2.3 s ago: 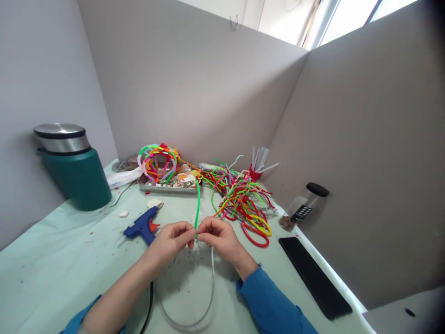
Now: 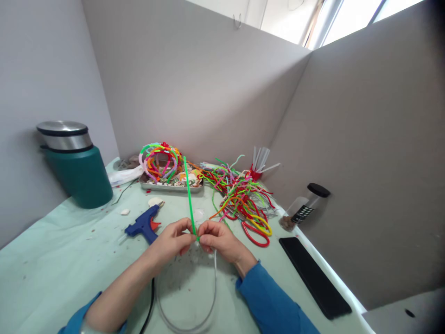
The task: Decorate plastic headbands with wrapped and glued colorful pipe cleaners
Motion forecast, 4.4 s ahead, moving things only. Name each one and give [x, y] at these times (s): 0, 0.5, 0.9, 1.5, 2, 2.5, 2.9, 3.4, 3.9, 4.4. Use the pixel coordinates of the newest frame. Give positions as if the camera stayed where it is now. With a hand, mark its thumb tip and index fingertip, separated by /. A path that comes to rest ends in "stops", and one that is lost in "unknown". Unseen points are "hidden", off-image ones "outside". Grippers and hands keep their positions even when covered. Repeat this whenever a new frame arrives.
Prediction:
white plastic headband: [186, 330] [186, 329] [187, 331] [186, 331] [184, 323] [183, 316] [186, 310] [192, 312] [188, 308] [188, 314]
green pipe cleaner: [190, 199] [181, 195] [196, 202] [207, 206] [223, 204] [225, 200] [229, 203] [226, 202] [200, 201] [202, 204]
left hand: [198, 237]/[196, 236] [197, 238]/[197, 237] [199, 234]/[193, 236] [203, 234]/[197, 246] [204, 239]/[200, 244] [202, 236]/[203, 236] [201, 231]/[198, 233] [202, 233]/[207, 231] [198, 229]/[198, 225] [199, 232]/[200, 229]
right hand: [200, 240]/[201, 237] [201, 239]/[202, 236] [199, 241]/[201, 238] [202, 230]/[201, 232] [204, 224]/[205, 230] [205, 224]/[206, 230] [204, 225]/[205, 230] [205, 222]/[206, 230] [202, 227]/[202, 228] [201, 234]/[202, 232]

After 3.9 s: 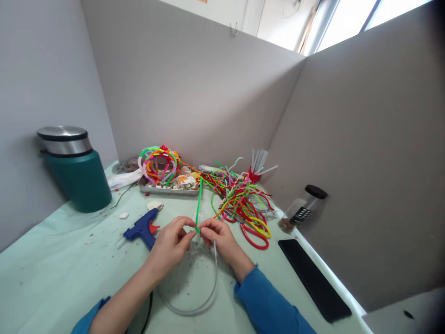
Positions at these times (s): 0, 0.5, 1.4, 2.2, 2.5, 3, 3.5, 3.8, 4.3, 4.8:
white plastic headband: [186, 313] [186, 319] [180, 296] [202, 259] [192, 252] [185, 246] [195, 218] [199, 216] [201, 218] [202, 221]
green pipe cleaner: [199, 204] [201, 207] [215, 201] [217, 203] [214, 204] [224, 199] [217, 271] [234, 263] [235, 266] [232, 269]
left hand: [197, 232]/[197, 229] [197, 235]/[199, 232] [190, 222]/[208, 230] [200, 229]/[202, 225] [194, 223]/[198, 220] [184, 216]/[188, 216] [194, 222]/[197, 227] [195, 223]/[197, 221] [197, 224]/[198, 219] [196, 225]/[196, 224]
right hand: [201, 230]/[200, 231] [200, 238]/[201, 235] [208, 223]/[205, 222] [211, 222]/[203, 218] [204, 229]/[192, 218] [198, 238]/[189, 226] [194, 239]/[191, 231] [201, 228]/[201, 229] [202, 230]/[201, 233] [203, 233]/[202, 237]

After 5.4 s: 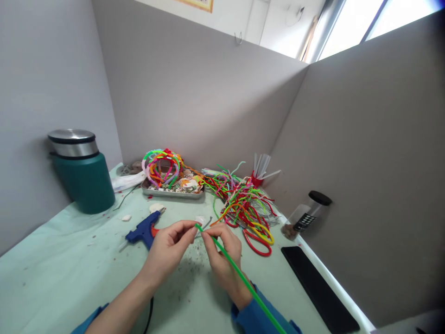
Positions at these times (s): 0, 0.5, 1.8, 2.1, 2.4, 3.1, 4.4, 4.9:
green pipe cleaner: [241, 275] [241, 278] [211, 281] [199, 281] [177, 280] [117, 258] [133, 196] [169, 200]
left hand: [198, 229]/[201, 225] [197, 229]/[200, 226] [203, 239]/[204, 247] [203, 238]/[205, 245] [203, 237]/[206, 241] [203, 233]/[200, 247] [203, 230]/[195, 249] [203, 228]/[194, 247]
right hand: [206, 236]/[206, 239] [203, 238]/[202, 238] [207, 239]/[200, 235] [206, 239]/[200, 235] [206, 238]/[201, 235] [207, 236]/[204, 230] [208, 236]/[203, 236] [210, 233]/[204, 228]

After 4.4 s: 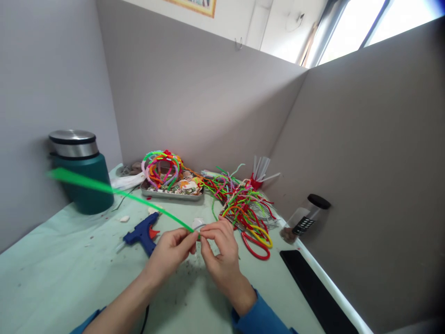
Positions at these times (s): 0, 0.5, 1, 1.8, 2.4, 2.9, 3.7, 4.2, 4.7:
white plastic headband: [199, 226] [197, 224] [193, 231] [197, 233] [205, 229] [209, 229] [206, 227] [205, 227] [203, 236]
green pipe cleaner: [132, 197] [167, 201] [179, 208] [193, 217] [193, 213] [196, 212] [263, 264] [257, 279] [156, 184]
left hand: [200, 232]/[192, 251] [200, 230]/[192, 250] [203, 242]/[194, 258] [203, 242]/[194, 256] [198, 236]/[200, 234] [200, 239]/[206, 237] [195, 232]/[196, 231] [196, 233]/[198, 235] [200, 240]/[205, 246]
right hand: [205, 238]/[201, 238] [208, 236]/[202, 231] [203, 242]/[189, 234] [202, 238]/[195, 237] [209, 233]/[205, 222] [206, 227]/[202, 245] [205, 236]/[202, 234] [206, 243]/[198, 237] [206, 235]/[202, 236]

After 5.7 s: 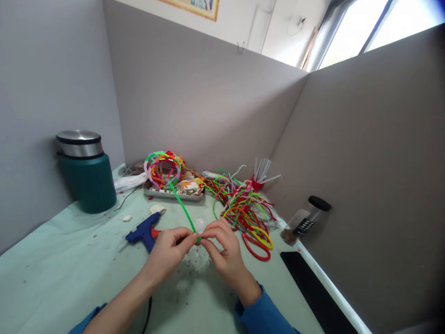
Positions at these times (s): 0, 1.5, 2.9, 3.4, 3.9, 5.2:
white plastic headband: [201, 237] [201, 259] [185, 317] outside outside [198, 314]
green pipe cleaner: [184, 208] [190, 204] [241, 223] [231, 212] [213, 211] [231, 219]
left hand: [199, 234]/[196, 249] [189, 227]/[195, 221] [196, 230]/[195, 239] [202, 243]/[198, 258] [207, 260]/[205, 273] [196, 229]/[196, 232]
right hand: [204, 239]/[201, 240] [222, 226]/[210, 223] [206, 236]/[198, 236] [208, 232]/[204, 235] [205, 234]/[209, 239] [209, 231]/[207, 232]

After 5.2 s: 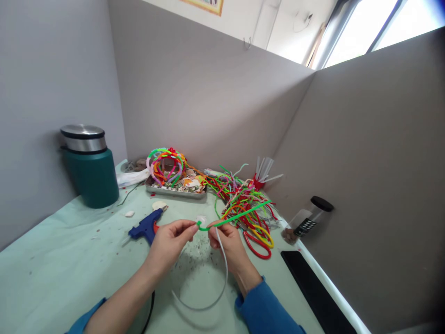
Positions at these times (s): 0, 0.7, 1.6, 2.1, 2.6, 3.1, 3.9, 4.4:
white plastic headband: [200, 309] [192, 321] outside [201, 312] [199, 315] [197, 321] outside [199, 325]
green pipe cleaner: [234, 217] [228, 211] [221, 212] [223, 213] [233, 220] [229, 219] [214, 219] [217, 216]
left hand: [200, 225]/[199, 229] [202, 237]/[201, 248] [209, 245]/[206, 255] [207, 241]/[209, 239] [202, 230]/[201, 234] [201, 238]/[197, 250] [208, 250]/[202, 265] [206, 247]/[209, 243]
right hand: [211, 228]/[209, 229] [207, 234]/[207, 240] [208, 233]/[210, 237] [208, 234]/[209, 236] [208, 234]/[210, 238] [205, 236]/[204, 237] [207, 237]/[209, 241] [206, 237]/[209, 240]

